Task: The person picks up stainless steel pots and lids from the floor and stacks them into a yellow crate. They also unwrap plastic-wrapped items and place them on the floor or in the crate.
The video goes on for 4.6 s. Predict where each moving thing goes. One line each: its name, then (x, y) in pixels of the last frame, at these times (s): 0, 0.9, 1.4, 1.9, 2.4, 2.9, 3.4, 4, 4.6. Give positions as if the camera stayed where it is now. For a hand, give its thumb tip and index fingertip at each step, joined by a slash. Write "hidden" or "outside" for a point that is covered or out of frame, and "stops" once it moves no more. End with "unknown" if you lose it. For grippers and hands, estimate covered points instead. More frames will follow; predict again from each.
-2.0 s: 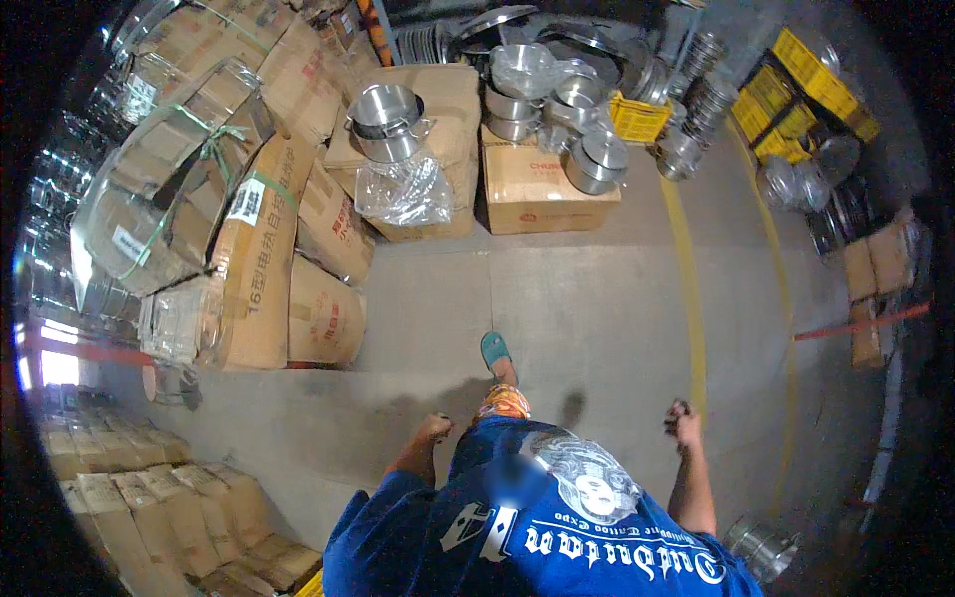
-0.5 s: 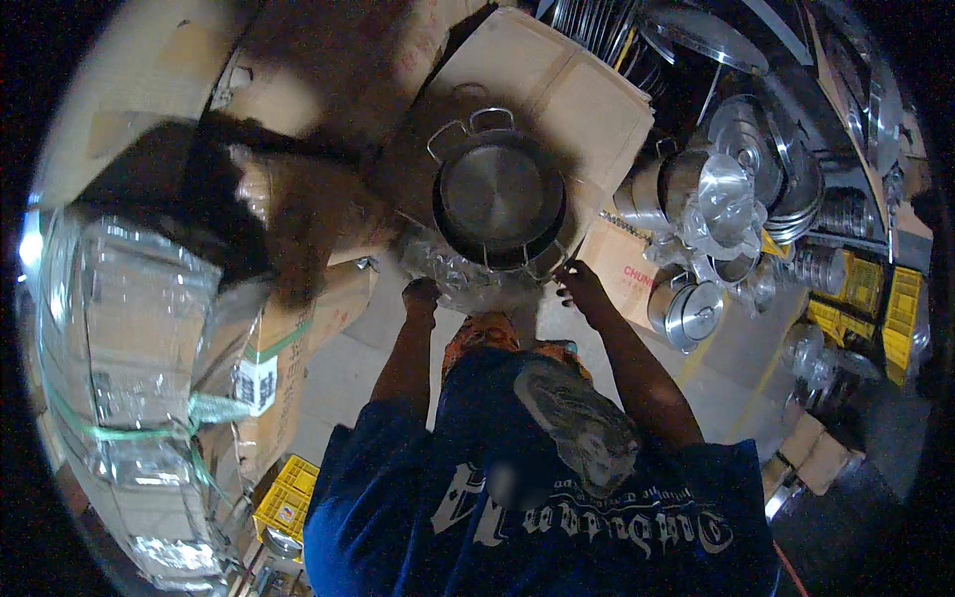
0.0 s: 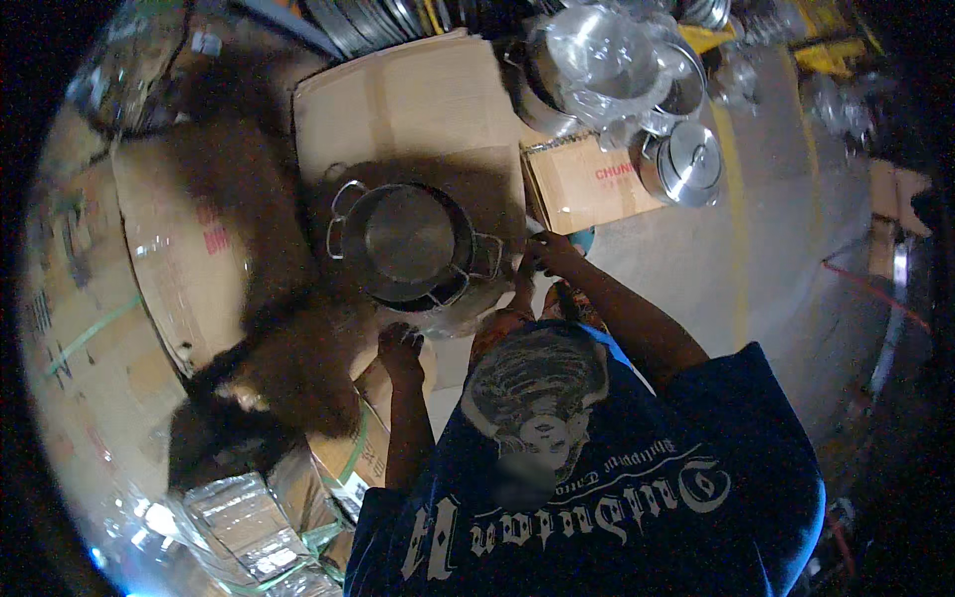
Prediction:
stack of nested steel pots: (409, 242) (406, 237) (407, 240) (443, 242) (647, 423) (637, 476) (619, 504) (671, 539) (699, 512)
clear plastic bag: (440, 318) (449, 313) (426, 320) (442, 322) (564, 407) (610, 422) (612, 436) (665, 488) (665, 459)
left hand: (408, 332)/(402, 322) (383, 271)/(373, 255) (359, 249)/(324, 241) (394, 238)/(370, 215) (626, 370)/(642, 327) (655, 434)/(685, 421) (637, 468)/(658, 461) (681, 508)/(698, 499) (671, 462)/(671, 451)
right hand: (526, 253)/(527, 243) (584, 243)/(576, 239) (492, 265)/(492, 259) (526, 263)/(520, 265) (645, 431)/(647, 425) (596, 476)/(590, 473) (567, 487)/(560, 482) (626, 522)/(622, 517) (663, 501)/(661, 498)

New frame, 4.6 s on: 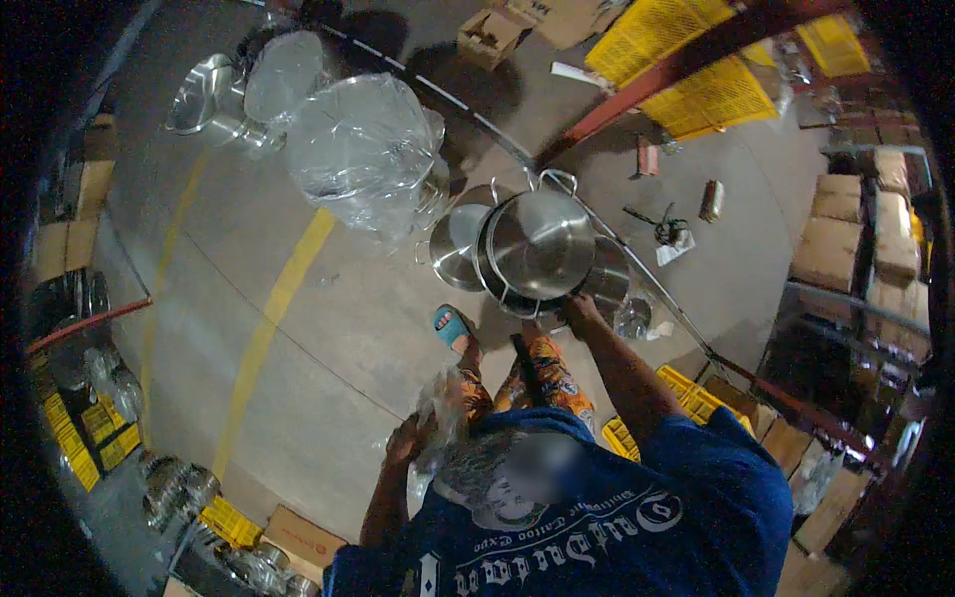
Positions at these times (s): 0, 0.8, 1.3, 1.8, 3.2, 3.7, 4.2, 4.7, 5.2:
stack of nested steel pots: (537, 248) (500, 160) (505, 174) (514, 172) hidden hidden hidden hidden hidden
clear plastic bag: (437, 421) (458, 462) (454, 425) (451, 385) hidden hidden hidden hidden hidden
left hand: (431, 428)/(422, 417) (435, 439)/(440, 449) (423, 431)/(431, 439) (430, 335)/(426, 330) (489, 487)/(477, 487) (477, 519)/(473, 517) (447, 543)/(450, 540) (420, 547)/(428, 543) (354, 576)/(359, 573)
right hand: (559, 293)/(554, 295) (524, 204)/(523, 208) (540, 212)/(534, 211) (446, 351)/(428, 355) (621, 480)/(611, 468) outside unknown

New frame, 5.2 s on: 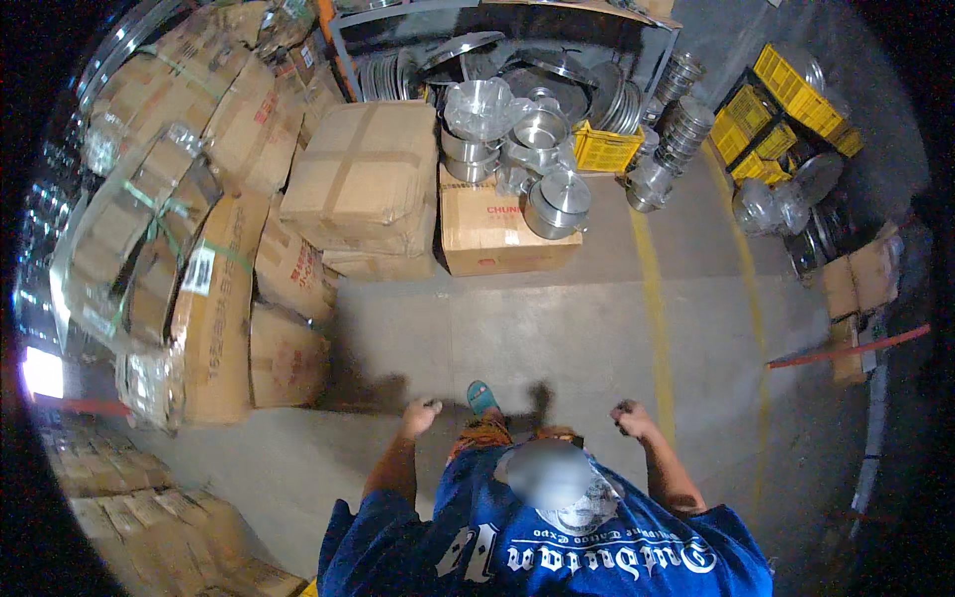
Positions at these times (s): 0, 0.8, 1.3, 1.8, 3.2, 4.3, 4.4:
plastic-wrapped steel pot: (479, 110) (479, 110) (478, 113) (499, 56) (544, 136) (620, 310) (618, 307)
left hand: (438, 406)/(431, 406) (430, 176)/(424, 177) (435, 244)/(433, 250) (418, 225)/(421, 234) (426, 180)/(425, 186) (433, 162)/(429, 164) (432, 165)/(430, 168)
right hand: (612, 413)/(614, 415) (543, 181)/(542, 190) (493, 143)/(500, 145) (528, 79)/(524, 84) (578, 174)/(586, 183) (612, 366)/(604, 378) (618, 364)/(603, 372)

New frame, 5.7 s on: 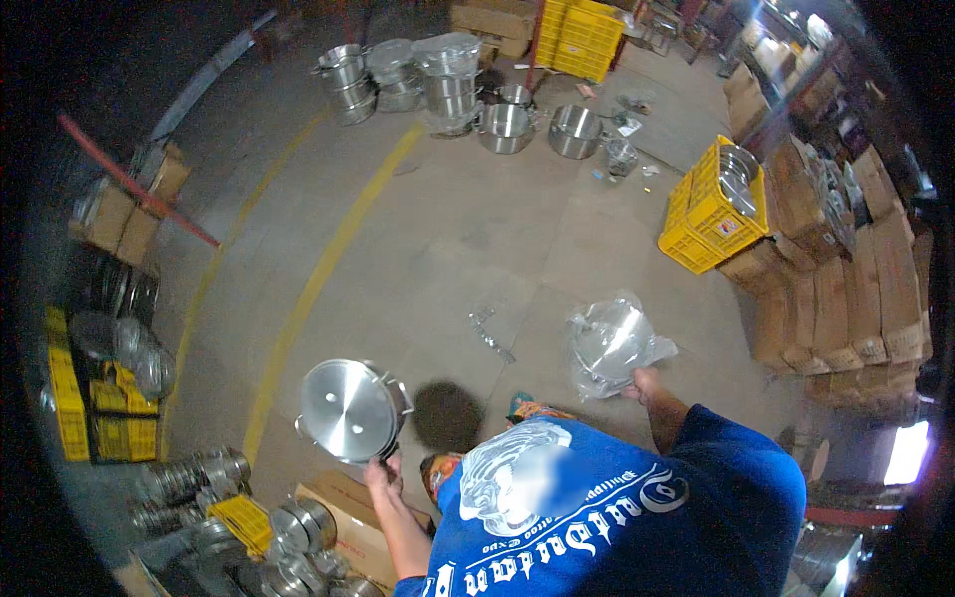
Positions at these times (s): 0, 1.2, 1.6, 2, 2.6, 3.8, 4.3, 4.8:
plastic-wrapped steel pot: (613, 342) (590, 305) (574, 242) (558, 234) (549, 246) (555, 221) stops
steel pot with inverted lid: (352, 409) (490, 197) (503, 195) (498, 205) (497, 216) (511, 206) (502, 198) (502, 198)
left hand: (374, 452)/(380, 444) (463, 215)/(467, 218) (489, 205)/(491, 206) (487, 216)/(490, 218) (488, 224)/(490, 226) (432, 248)/(424, 249) (432, 250)/(424, 252) (416, 265)/(407, 274)
right hand: (633, 369)/(631, 367) (593, 308)/(591, 317) (576, 244)/(580, 247) (555, 238)/(557, 242) (548, 251)/(550, 255) (519, 210)/(532, 212) (521, 217)/(527, 222) (583, 198)/(584, 202)

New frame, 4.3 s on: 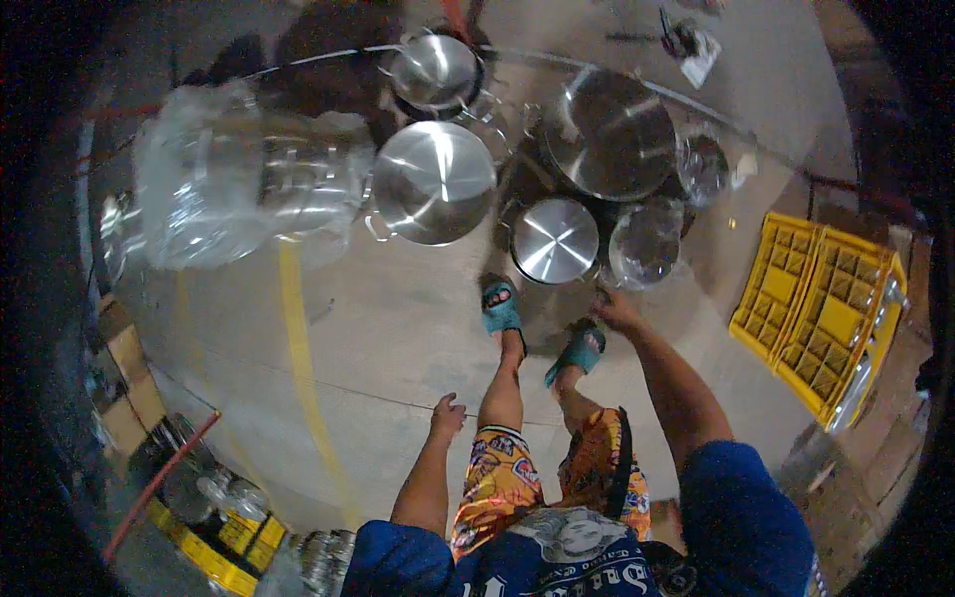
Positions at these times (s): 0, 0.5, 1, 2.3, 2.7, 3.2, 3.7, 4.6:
steel lid with handle: hidden hidden (381, 590) (381, 590) (381, 590) (381, 590) (382, 589) outside
left hand: (463, 409)/(453, 395) (460, 494)/(454, 482) (528, 545)/(523, 538) (484, 585)/(487, 580) (453, 586)/(456, 583) outside outside outside
right hand: (585, 305)/(596, 281) (709, 276)/(708, 278) (479, 364)/(471, 346) (343, 570)/(341, 563) outside/(359, 592) (374, 590)/(372, 583) (383, 587)/(378, 584) outside

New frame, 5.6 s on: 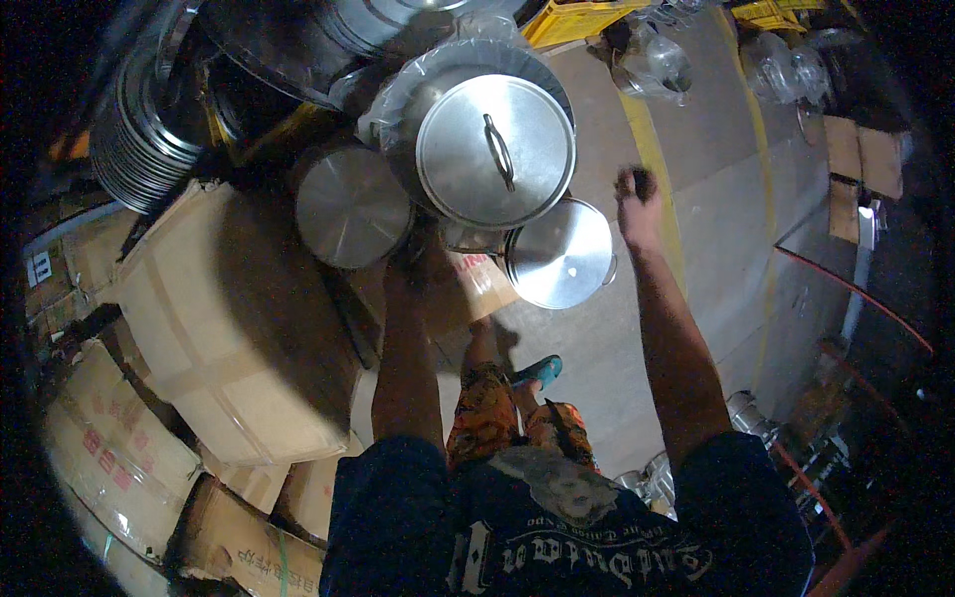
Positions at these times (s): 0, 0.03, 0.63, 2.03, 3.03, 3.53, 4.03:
steel pot with inverted lid: (354, 207) (354, 207) (359, 273) (615, 377) (621, 535) (638, 511) (659, 498)
steel pot with inverted lid: (560, 254) (560, 254) (532, 261) (574, 543) (529, 570) (545, 537) (557, 487)
left hand: (410, 248)/(416, 232) (408, 248)/(414, 233) (413, 325)/(407, 311) (556, 404)/(564, 399) (600, 538)/(600, 537) (626, 518)/(625, 516) (644, 505)/(646, 500)
right hand: (619, 169)/(622, 171) (616, 191)/(625, 188) (572, 299)/(570, 306) (536, 554)/(539, 554) (509, 583)/(510, 583) (535, 553)/(535, 553) (544, 511)/(545, 506)

